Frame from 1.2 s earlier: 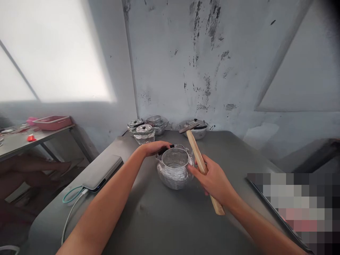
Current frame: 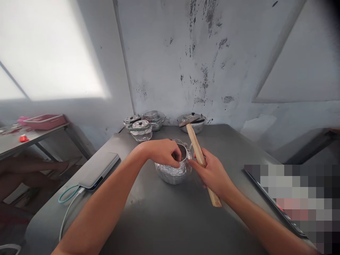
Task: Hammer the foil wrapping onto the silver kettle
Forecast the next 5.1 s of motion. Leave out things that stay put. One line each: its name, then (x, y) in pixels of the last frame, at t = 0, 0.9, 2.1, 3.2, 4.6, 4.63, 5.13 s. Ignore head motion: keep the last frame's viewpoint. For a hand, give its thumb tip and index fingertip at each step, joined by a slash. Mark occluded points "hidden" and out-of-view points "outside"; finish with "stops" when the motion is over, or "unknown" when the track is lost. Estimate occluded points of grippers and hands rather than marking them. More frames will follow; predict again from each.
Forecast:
foil-wrapped silver kettle: (174, 164) (173, 164) (173, 164) (172, 164) (173, 163) (174, 163) (162, 141)
left hand: (179, 166)/(175, 167) (174, 166)/(172, 167) (182, 163)/(174, 167) (177, 164)/(168, 166) (167, 152)/(168, 144) (166, 151)/(167, 146) (164, 139)/(164, 127)
right hand: (190, 160)/(195, 161) (188, 160)/(194, 161) (189, 159)/(194, 163) (189, 159)/(191, 162) (190, 156)/(195, 164) (191, 154)/(196, 164) (208, 158)/(216, 167)

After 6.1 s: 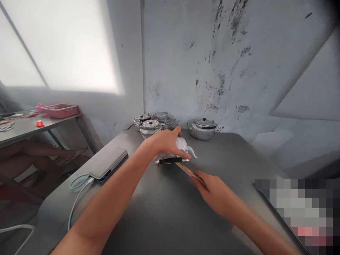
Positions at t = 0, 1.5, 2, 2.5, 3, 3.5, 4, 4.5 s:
wooden-handled hammer: (193, 176) (186, 178) stops
left hand: (191, 159)/(181, 136) (185, 150)/(182, 138) (185, 150)/(183, 138) (185, 150)/(183, 138) (185, 150)/(183, 138) (188, 151)/(184, 138) stops
right hand: (194, 177)/(200, 189) (186, 179)/(183, 186) (186, 180)/(183, 188) (186, 180)/(184, 190) (186, 177)/(186, 188) (188, 180)/(186, 190) (188, 180)/(185, 187) (189, 182)/(182, 177)

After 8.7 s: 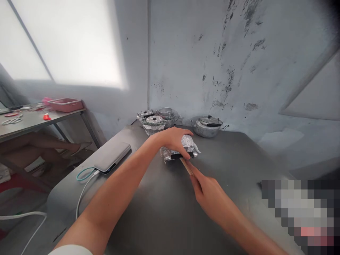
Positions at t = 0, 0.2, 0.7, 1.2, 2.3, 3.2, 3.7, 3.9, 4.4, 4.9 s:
foil-wrapped silver kettle: (179, 147) (179, 147) (178, 148) (178, 147) (179, 147) (177, 144) (173, 136) (183, 145) (193, 153) (190, 155)
wooden-handled hammer: (191, 173) (189, 173) (188, 173) (188, 173) (192, 172) (193, 172) (225, 155) (224, 160) stops
left hand: (189, 158)/(193, 135) (189, 158)/(193, 134) (188, 158)/(194, 134) (189, 158)/(193, 135) (189, 158)/(194, 135) (186, 152)/(190, 131) (170, 115)/(171, 125) (178, 121)/(179, 129) unknown
right hand: (193, 176)/(185, 160) (193, 178)/(185, 161) (192, 177)/(185, 160) (192, 179)/(184, 163) (194, 178)/(188, 161) (196, 177)/(188, 162) (224, 165)/(217, 161) (214, 167)/(224, 179) (213, 167)/(225, 180) (209, 168)/(224, 180)

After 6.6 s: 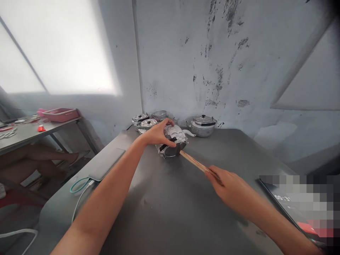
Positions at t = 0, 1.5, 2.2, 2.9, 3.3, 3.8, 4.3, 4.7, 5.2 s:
foil-wrapped silver kettle: (172, 140) (174, 148) (173, 148) (173, 148) (175, 148) stops
wooden-handled hammer: (205, 169) (193, 178) (191, 178) (192, 176) (190, 178) (190, 180) (193, 177) (191, 181) (190, 178)
left hand: (176, 145)/(176, 127) (187, 153)/(187, 135) (189, 151)/(186, 135) (191, 151)/(188, 137) (194, 150)/(189, 137) (195, 151)/(189, 136) (195, 147)/(187, 134) stops
right hand: (207, 173)/(212, 184) (194, 182)/(185, 171) (192, 179)/(185, 174) (193, 179)/(187, 167) (194, 182)/(187, 170) (192, 183)/(186, 176) (195, 180)/(187, 170) (193, 184)/(186, 179) (192, 183)/(187, 171)

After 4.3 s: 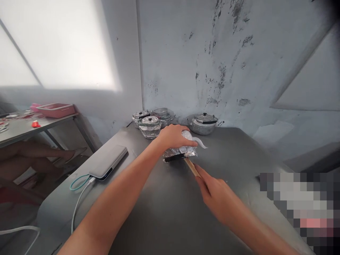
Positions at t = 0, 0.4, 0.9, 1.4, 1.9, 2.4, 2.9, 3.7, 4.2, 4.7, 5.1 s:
wooden-handled hammer: (197, 174) (195, 177) (193, 175) (191, 176) (191, 175) (190, 176) (191, 178) (193, 177) stops
left hand: (199, 145)/(190, 131) (198, 143)/(190, 133) (197, 145)/(190, 132) (197, 144)/(190, 133) (195, 144)/(189, 132) (195, 146)/(191, 134) (197, 147)/(192, 134) (205, 139)/(194, 135) (193, 157)/(198, 131) stops
right hand: (199, 176)/(190, 167) (197, 181)/(189, 175) (196, 179)/(190, 168) (194, 180)/(187, 175) (193, 178)/(186, 170) (193, 179)/(185, 172) (195, 182)/(186, 178) (197, 182)/(190, 174) (198, 181)/(190, 172) (200, 178)/(191, 170) (198, 180)/(191, 174)

